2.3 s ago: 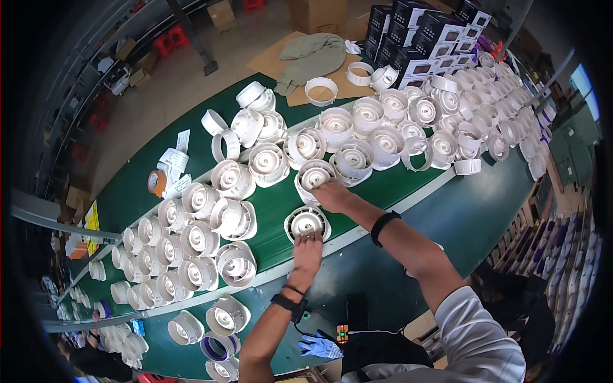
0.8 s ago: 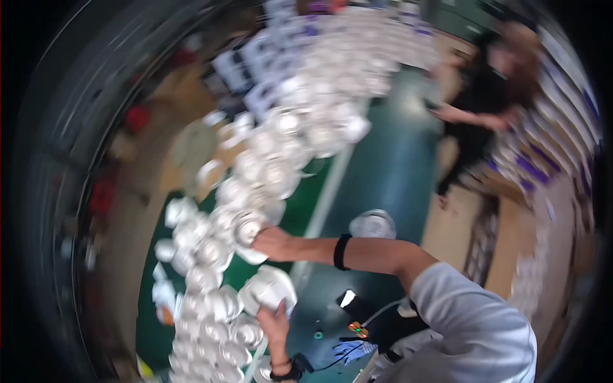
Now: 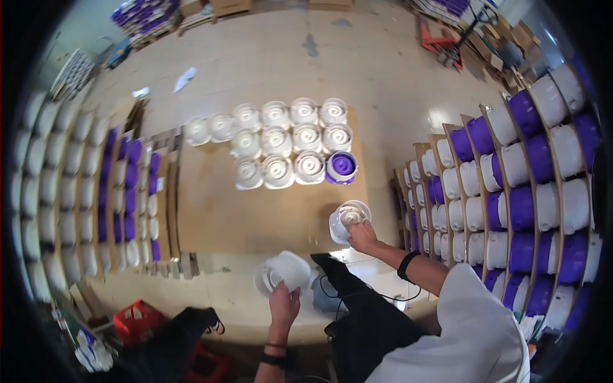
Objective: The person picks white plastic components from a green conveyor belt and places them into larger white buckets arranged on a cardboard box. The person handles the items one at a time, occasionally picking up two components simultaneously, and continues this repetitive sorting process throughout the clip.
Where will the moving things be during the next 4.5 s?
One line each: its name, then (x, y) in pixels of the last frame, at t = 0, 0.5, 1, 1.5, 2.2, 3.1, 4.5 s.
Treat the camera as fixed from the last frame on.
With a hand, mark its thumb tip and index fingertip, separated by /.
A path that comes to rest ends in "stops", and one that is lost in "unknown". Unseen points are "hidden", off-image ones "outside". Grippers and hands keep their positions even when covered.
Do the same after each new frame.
white round plastic housing: (284, 274) (312, 202) stops
white round plastic housing: (351, 221) (345, 198) stops
left hand: (299, 291)/(292, 287) (313, 222)/(314, 218) (313, 220)/(312, 212) (280, 378)/(273, 376) (325, 368)/(320, 365) outside outside
right hand: (349, 242)/(351, 236) (342, 218)/(339, 216) (346, 218)/(343, 212) (347, 209)/(347, 205) (349, 200)/(349, 195) (318, 261)/(314, 258) outside

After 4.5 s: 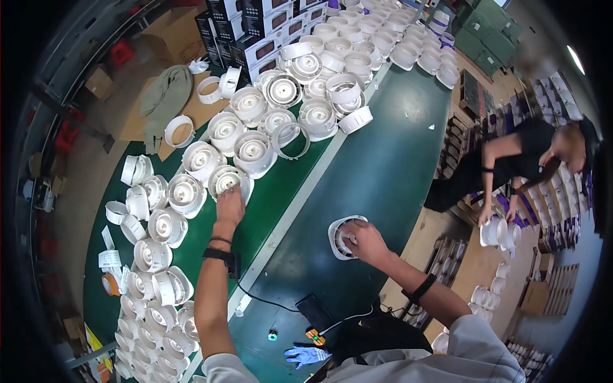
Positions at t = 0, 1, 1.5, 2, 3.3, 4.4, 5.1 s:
white round plastic housing: (230, 184) (234, 193) (235, 191) (236, 191) (424, 269) (471, 289) (476, 292)
white round plastic housing: (349, 237) (352, 237) (353, 236) (353, 235) (440, 300) (458, 306) (460, 308)
left hand: (237, 201)/(236, 193) (243, 207)/(242, 200) (245, 206)/(242, 194) (246, 207)/(242, 192) (398, 282)/(402, 269) (463, 284)/(463, 285) (465, 287)/(473, 287)
right hand: (347, 241)/(346, 231) (354, 255)/(353, 250) (356, 261)/(354, 255) (355, 257)/(355, 252) (426, 307)/(428, 302) (454, 300)/(454, 300) (454, 304)/(456, 303)

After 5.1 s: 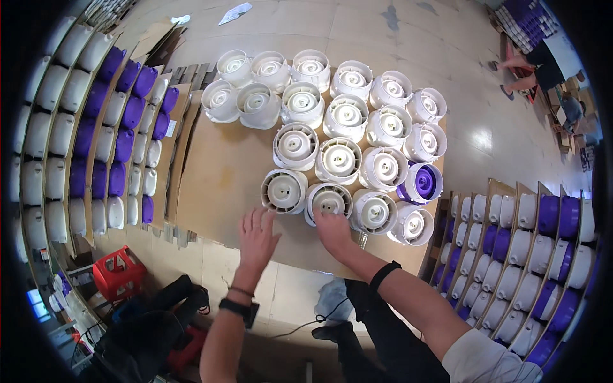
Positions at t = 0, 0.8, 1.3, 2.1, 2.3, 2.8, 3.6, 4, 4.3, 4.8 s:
left hand: (277, 237)/(272, 216) outside outside outside outside outside outside outside outside outside
right hand: (321, 223)/(319, 216) (320, 223)/(322, 197) outside outside outside outside outside outside outside outside

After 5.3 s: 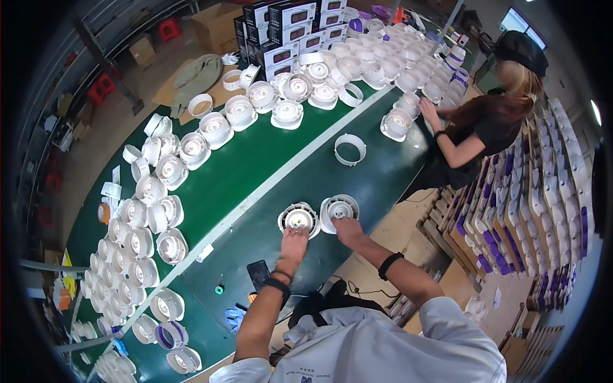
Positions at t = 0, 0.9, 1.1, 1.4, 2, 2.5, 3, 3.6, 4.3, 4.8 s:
white round plastic housing: (299, 221) (299, 220) (299, 220) (299, 220) (298, 219) (295, 222) (295, 217) (369, 268) (398, 343) (398, 344)
white round plastic housing: (339, 213) (339, 212) (340, 213) (339, 212) (339, 212) (337, 215) (374, 263) (384, 369) (389, 367) (390, 366)
left hand: (302, 240)/(306, 232) (303, 245)/(306, 230) (304, 245)/(307, 230) (304, 245)/(307, 232) (304, 244)/(307, 231) (297, 240)/(300, 233) (293, 232)/(293, 225) (350, 272)/(358, 267) (391, 335)/(392, 337) (391, 336)/(392, 338)
right hand: (340, 230)/(336, 223) (336, 229)/(337, 219) (333, 228)/(336, 217) (332, 228)/(334, 218) (333, 231)/(334, 219) (330, 235)/(328, 222) (351, 272)/(357, 256) (365, 357)/(376, 356) (375, 350)/(377, 351) (375, 349)/(377, 350)

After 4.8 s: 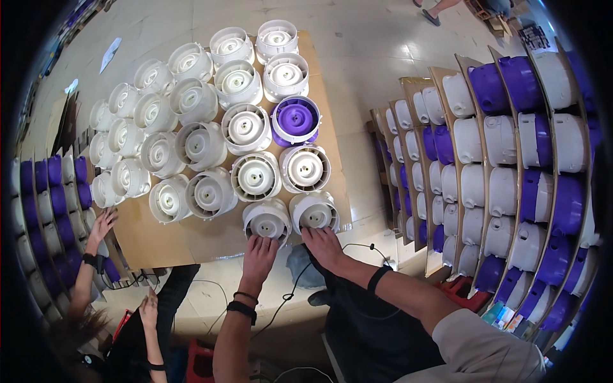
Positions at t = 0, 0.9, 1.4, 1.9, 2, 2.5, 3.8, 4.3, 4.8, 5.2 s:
white round plastic housing: outside outside outside outside outside outside outside (265, 382) (181, 253) (186, 239)
white round plastic housing: outside outside outside outside outside outside outside (301, 327) (223, 240) (224, 233)
left hand: (272, 250)/(272, 244) outside outside outside outside outside outside (286, 381)/(275, 379) (194, 271)/(194, 264) (195, 258)/(196, 252)
right hand: (309, 241)/(307, 233) (284, 323)/(274, 321) outside outside outside outside outside (310, 321)/(303, 310) (232, 258)/(230, 257) (233, 255)/(229, 252)

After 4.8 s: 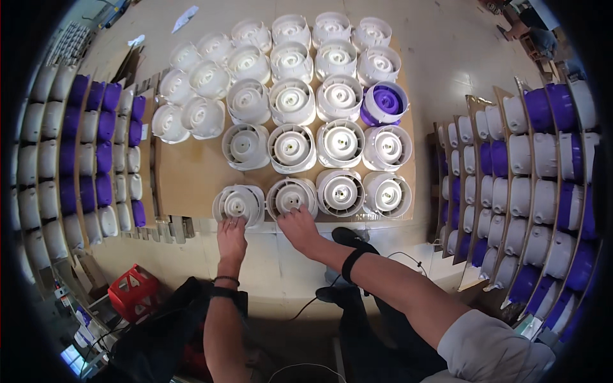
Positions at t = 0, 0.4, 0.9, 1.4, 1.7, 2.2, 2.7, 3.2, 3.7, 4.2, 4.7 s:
white round plastic housing: (239, 206) (247, 192) (244, 194) (221, 236) hidden hidden hidden hidden hidden hidden hidden
white round plastic housing: (292, 200) (294, 195) (290, 194) (263, 243) hidden hidden hidden hidden hidden hidden hidden
left hand: (243, 230)/(245, 222) (248, 217)/(252, 211) (254, 222)/(248, 210) outside outside outside outside outside outside outside outside
right hand: (290, 225)/(288, 224) (291, 222)/(288, 218) (292, 219)/(289, 216) (308, 315)/(297, 306) outside outside outside outside outside outside (285, 382)/outside

